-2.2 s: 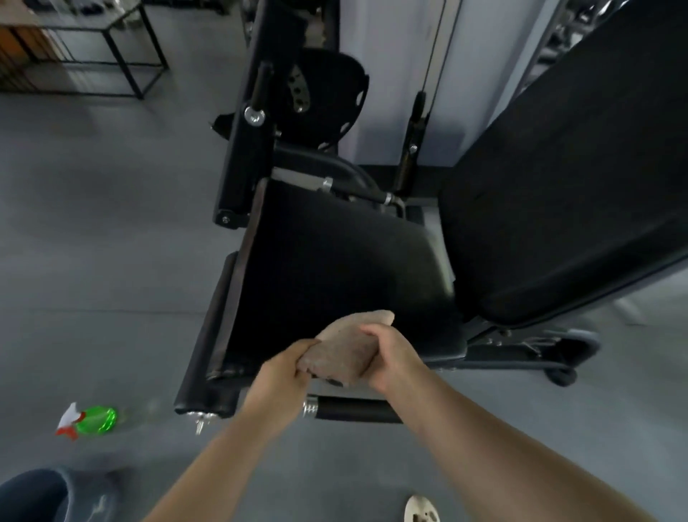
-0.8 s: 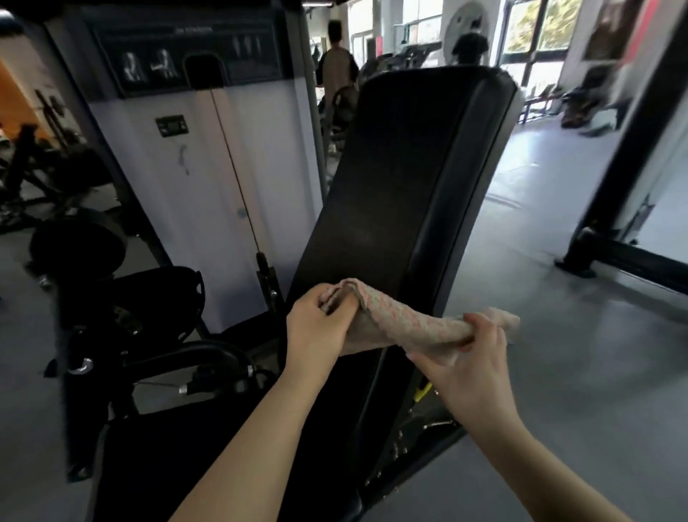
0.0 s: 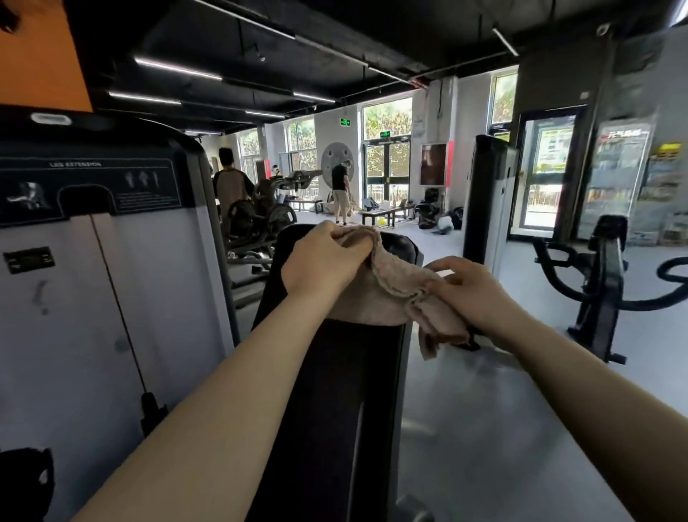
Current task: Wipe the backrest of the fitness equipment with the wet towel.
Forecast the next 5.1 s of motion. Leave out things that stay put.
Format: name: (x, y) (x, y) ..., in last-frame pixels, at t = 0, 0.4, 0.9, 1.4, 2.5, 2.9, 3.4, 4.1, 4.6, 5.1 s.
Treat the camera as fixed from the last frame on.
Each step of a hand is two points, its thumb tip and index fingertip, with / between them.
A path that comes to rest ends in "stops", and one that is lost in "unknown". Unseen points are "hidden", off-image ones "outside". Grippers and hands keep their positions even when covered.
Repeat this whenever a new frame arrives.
pinkish-beige towel: (389, 288) (392, 279) (396, 271) (397, 267) (366, 324) (366, 314) (374, 269) (353, 413) (349, 459) (352, 447)
left hand: (370, 230)/(351, 236) (405, 215)/(364, 203) (357, 214)/(339, 201) (390, 221)/(380, 226) (393, 317)/(366, 273) (394, 307)/(362, 268) (399, 260)/(372, 221) (375, 423)/(348, 374) (366, 458)/(333, 411) (374, 457)/(335, 406)
right hand: (424, 280)/(421, 276) (431, 247)/(441, 242) (432, 237)/(427, 234) (423, 244)/(416, 229) (402, 311)/(418, 302) (399, 304)/(418, 282) (409, 246)/(425, 230) (383, 415)/(411, 384) (374, 442)/(398, 404) (378, 434)/(408, 396)

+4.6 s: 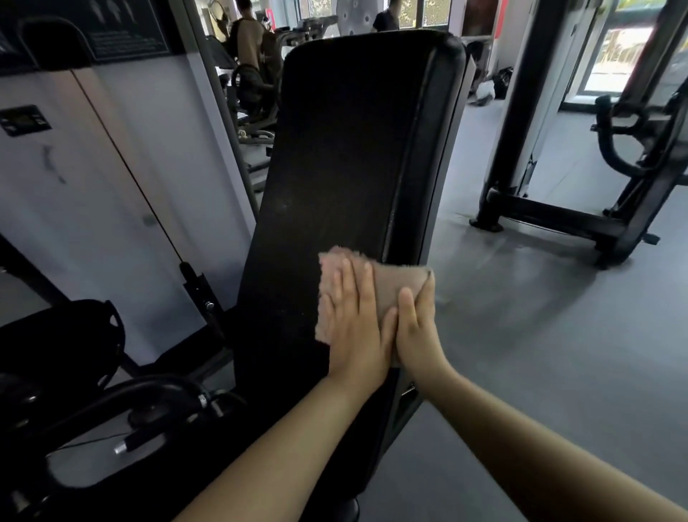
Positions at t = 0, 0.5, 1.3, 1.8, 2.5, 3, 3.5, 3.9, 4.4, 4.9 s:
pinkish-beige towel: (372, 300) (375, 290) (357, 375) (352, 403) (341, 474) (339, 475) (322, 477) (331, 484) (356, 464) (389, 320)
left hand: (389, 299)/(356, 257) (398, 297)/(359, 252) (382, 378)/(342, 332) (382, 415)/(336, 371) (365, 477)/(316, 448) (375, 465)/(316, 455) (352, 495)/(312, 450) (310, 472)/(308, 465) (323, 440)/(333, 472) (349, 296)/(314, 310)
right hand: (399, 284)/(424, 256) (402, 279)/(435, 248) (374, 362)/(417, 339) (390, 392)/(411, 368) (382, 450)/(356, 472) (381, 441)/(353, 461) (340, 487)/(333, 494) (361, 477)/(341, 475) (411, 429)/(368, 428) (440, 279)/(402, 279)

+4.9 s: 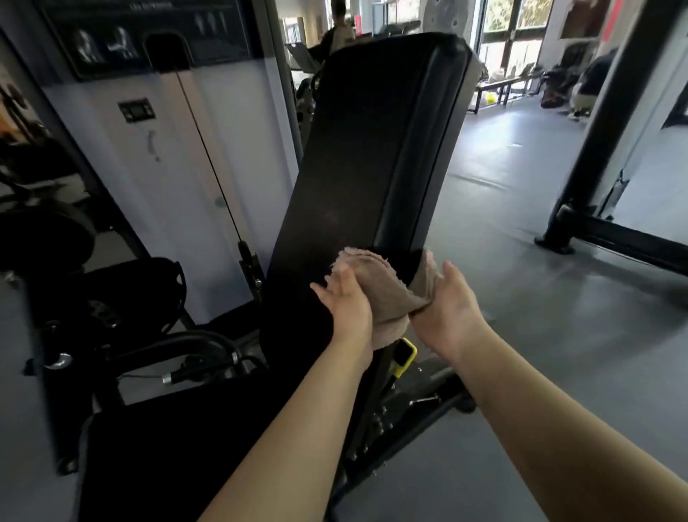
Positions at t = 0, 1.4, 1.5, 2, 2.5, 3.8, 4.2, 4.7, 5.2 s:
pinkish-beige towel: (382, 294) (414, 79) (415, 80) (407, 83) (404, 23) (396, 125) (361, 226) (341, 297) (351, 260)
left hand: (346, 264)/(319, 276) (419, 58)/(401, 18) (411, 53)/(405, 18) (421, 37)/(413, 35) outside/(384, 2) (392, 151)/(370, 107) (370, 239)/(347, 202) (348, 326)/(326, 279) (368, 289)/(332, 238)
right hand: (436, 263)/(400, 259) (414, 15)/(447, 8) (410, 43)/outside (403, 83)/(436, 16) outside (378, 142)/(396, 127) (352, 225)/(364, 197) (317, 297)/(316, 250) (330, 261)/(326, 216)

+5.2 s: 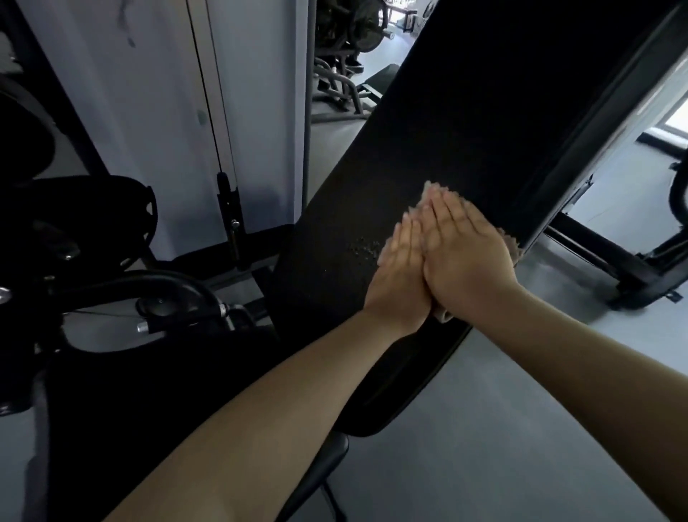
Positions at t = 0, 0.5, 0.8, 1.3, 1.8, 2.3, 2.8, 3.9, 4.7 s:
pinkish-beige towel: (443, 248) (368, 341) (359, 343) (443, 253) (353, 360) (353, 338) (339, 393) (314, 392) (397, 217)
left hand: (452, 282)/(416, 215) (382, 368)/(338, 317) (379, 317)/(343, 296) (465, 240)/(458, 214) (361, 348)/(339, 322) (359, 326)/(340, 298) (348, 381)/(325, 363) (301, 362)/(304, 361) (432, 197)/(395, 169)
right hand: (420, 245)/(428, 189) (348, 358)/(338, 300) (374, 324)/(368, 303) (461, 274)/(460, 248) (395, 382)/(395, 346) (373, 358)/(376, 333) (369, 400)/(365, 369) (347, 369)/(353, 362) (461, 209)/(469, 187)

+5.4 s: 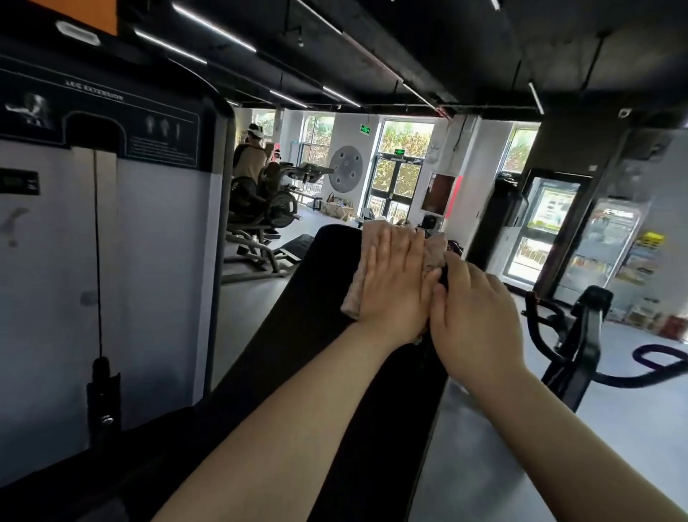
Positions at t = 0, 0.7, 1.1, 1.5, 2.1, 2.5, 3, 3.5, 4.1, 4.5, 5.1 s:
pinkish-beige towel: (393, 276) (387, 240) (411, 257) (364, 238) (366, 289) (335, 271) (307, 359) (299, 321) (275, 437) (254, 400) (224, 462)
left hand: (436, 265)/(418, 225) (415, 213)/(395, 223) (449, 227)/(438, 260) (385, 206)/(386, 231) (406, 289)/(377, 247) (360, 261)/(343, 228) (344, 346)/(306, 316) (326, 311)/(309, 276) (326, 439)/(292, 392) (281, 398)/(257, 360) outside/(229, 495)
right hand: (442, 278)/(451, 262) (455, 287)/(452, 272) (462, 282)/(456, 266) (454, 284)/(451, 268) (450, 282)/(452, 262) (386, 321)/(400, 289) (384, 324)/(395, 293) (370, 336)/(377, 313) (305, 408)/(314, 395) (228, 406)/(251, 355) (191, 500)/(228, 427)

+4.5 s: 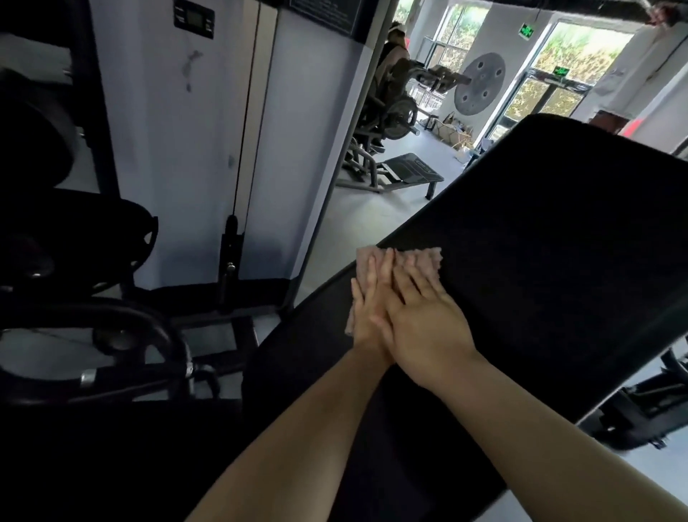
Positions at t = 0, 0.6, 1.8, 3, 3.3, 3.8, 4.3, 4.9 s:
pinkish-beige towel: (393, 288) (356, 331) (311, 330) (260, 383) (282, 409) (267, 449) (408, 322) (345, 450)
left hand: (415, 296)/(403, 252) (357, 416)/(358, 359) (247, 418)/(251, 396) (151, 521)/(171, 443) outside/(173, 445) (187, 487)/(195, 459) (223, 470)/(230, 437) (310, 414)/(316, 380)
right hand: (372, 284)/(405, 244) (325, 349)/(363, 303) (278, 355)/(274, 313) (235, 403)/(256, 383) (259, 440)/(246, 397) (246, 467)/(245, 417) (367, 339)/(375, 299) (314, 489)/(307, 421)

